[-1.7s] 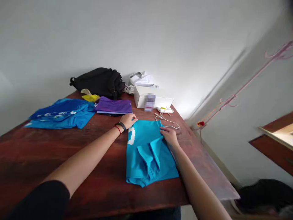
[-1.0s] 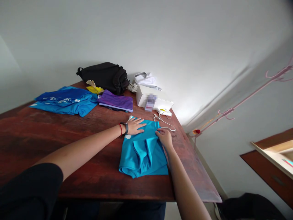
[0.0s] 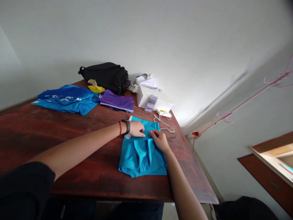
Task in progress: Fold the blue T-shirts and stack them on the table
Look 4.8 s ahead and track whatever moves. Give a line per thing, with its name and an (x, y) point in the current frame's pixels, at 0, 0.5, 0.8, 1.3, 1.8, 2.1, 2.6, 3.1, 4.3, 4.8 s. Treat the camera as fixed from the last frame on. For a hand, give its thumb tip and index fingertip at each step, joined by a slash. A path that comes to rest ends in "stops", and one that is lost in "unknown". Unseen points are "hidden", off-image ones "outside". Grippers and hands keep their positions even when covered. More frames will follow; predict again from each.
left hand: (145, 137)/(143, 136) (146, 150)/(153, 138) (153, 147)/(159, 139) (153, 145)/(160, 137) (161, 144)/(165, 138) (165, 151)/(169, 144) (165, 159)/(170, 149) (162, 173)/(167, 168) (156, 123)/(157, 122) (159, 126)/(159, 119)
right hand: (151, 131)/(149, 134) (153, 130)/(151, 133) (159, 130)/(159, 137) (159, 142)/(157, 148) (162, 158)/(163, 161) (164, 165)/(161, 159) (169, 159)/(167, 163) (164, 165)/(163, 157) (162, 165)/(161, 169) (164, 165)/(161, 163)

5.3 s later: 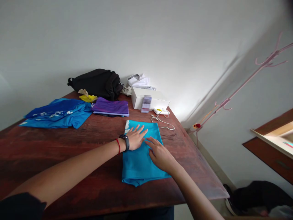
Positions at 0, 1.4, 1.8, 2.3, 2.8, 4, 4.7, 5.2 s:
left hand: (144, 139)/(148, 130) (141, 144)/(142, 132) (144, 189)/(154, 164) (141, 208)/(156, 174) (140, 211)/(157, 183) (129, 142)/(133, 132) (129, 142)/(132, 130) (135, 187)/(148, 158)
right hand: (150, 150)/(143, 141) (156, 126)/(157, 120) (146, 132)/(146, 126) (147, 131)/(148, 125) (150, 129)/(150, 123) (148, 132)/(148, 126) unknown

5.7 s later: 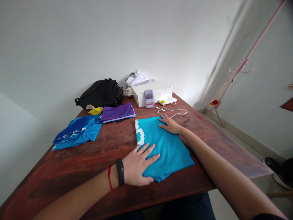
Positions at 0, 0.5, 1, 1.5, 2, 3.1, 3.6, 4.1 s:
turquoise T-shirt with white print: (161, 146) (159, 145) (158, 145) (155, 139) (156, 138) (156, 137) (155, 136) (156, 148)
left hand: (154, 185)/(161, 156) (160, 177)/(163, 163) (156, 167)/(158, 163) (154, 153)/(152, 154) (157, 158)/(155, 135) (153, 150)/(157, 142) (154, 149)/(157, 146) (160, 174)/(167, 171)

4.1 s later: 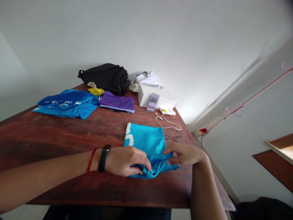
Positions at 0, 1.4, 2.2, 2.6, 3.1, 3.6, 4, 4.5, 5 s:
turquoise T-shirt with white print: (146, 150) (143, 144) (141, 145) (142, 145) (140, 146) (143, 145) stops
left hand: (144, 176)/(152, 176) (130, 133)/(129, 129) (140, 155)/(143, 141) (138, 166)/(147, 145) (140, 150)/(144, 138) (134, 142)/(141, 133) (135, 142)/(140, 132) (133, 136)/(135, 126) (133, 137)/(134, 127)
right hand: (168, 164)/(164, 161) (155, 131)/(155, 130) (137, 142)/(138, 131) (141, 138)/(141, 130) (144, 136)/(145, 129) (133, 142)/(136, 130) (138, 137)/(143, 127) (139, 137)/(144, 128) (141, 136)/(142, 128)

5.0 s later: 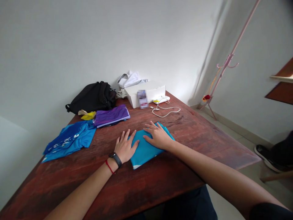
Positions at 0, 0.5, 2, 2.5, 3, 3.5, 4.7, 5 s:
left hand: (138, 141)/(135, 131) (138, 141)/(136, 131) (142, 146)/(146, 132) (150, 154)/(148, 136) (148, 157)/(149, 138) (150, 155)/(148, 137) (143, 171)/(153, 148) (138, 148)/(137, 133)
right hand: (144, 137)/(142, 129) (141, 142)/(141, 130) (142, 157)/(135, 144) (146, 157)/(137, 146) (143, 158)/(136, 145) (148, 126)/(147, 125) (153, 130)/(152, 123) (153, 128)/(153, 122)

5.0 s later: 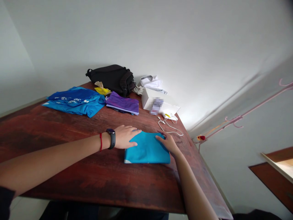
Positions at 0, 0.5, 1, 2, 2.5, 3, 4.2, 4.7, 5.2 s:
turquoise T-shirt with white print: (146, 148) (146, 150) (146, 149) (128, 107) (123, 102) stops
left hand: (137, 145)/(141, 131) (134, 138)/(134, 126) (132, 139)/(133, 134) (120, 99)/(117, 95) (110, 102)/(113, 101) (110, 99)/(111, 100) (119, 90)/(116, 93) unknown
right hand: (156, 136)/(157, 130) (158, 142)/(156, 139) (159, 139)/(155, 138) (146, 112)/(146, 110) unknown

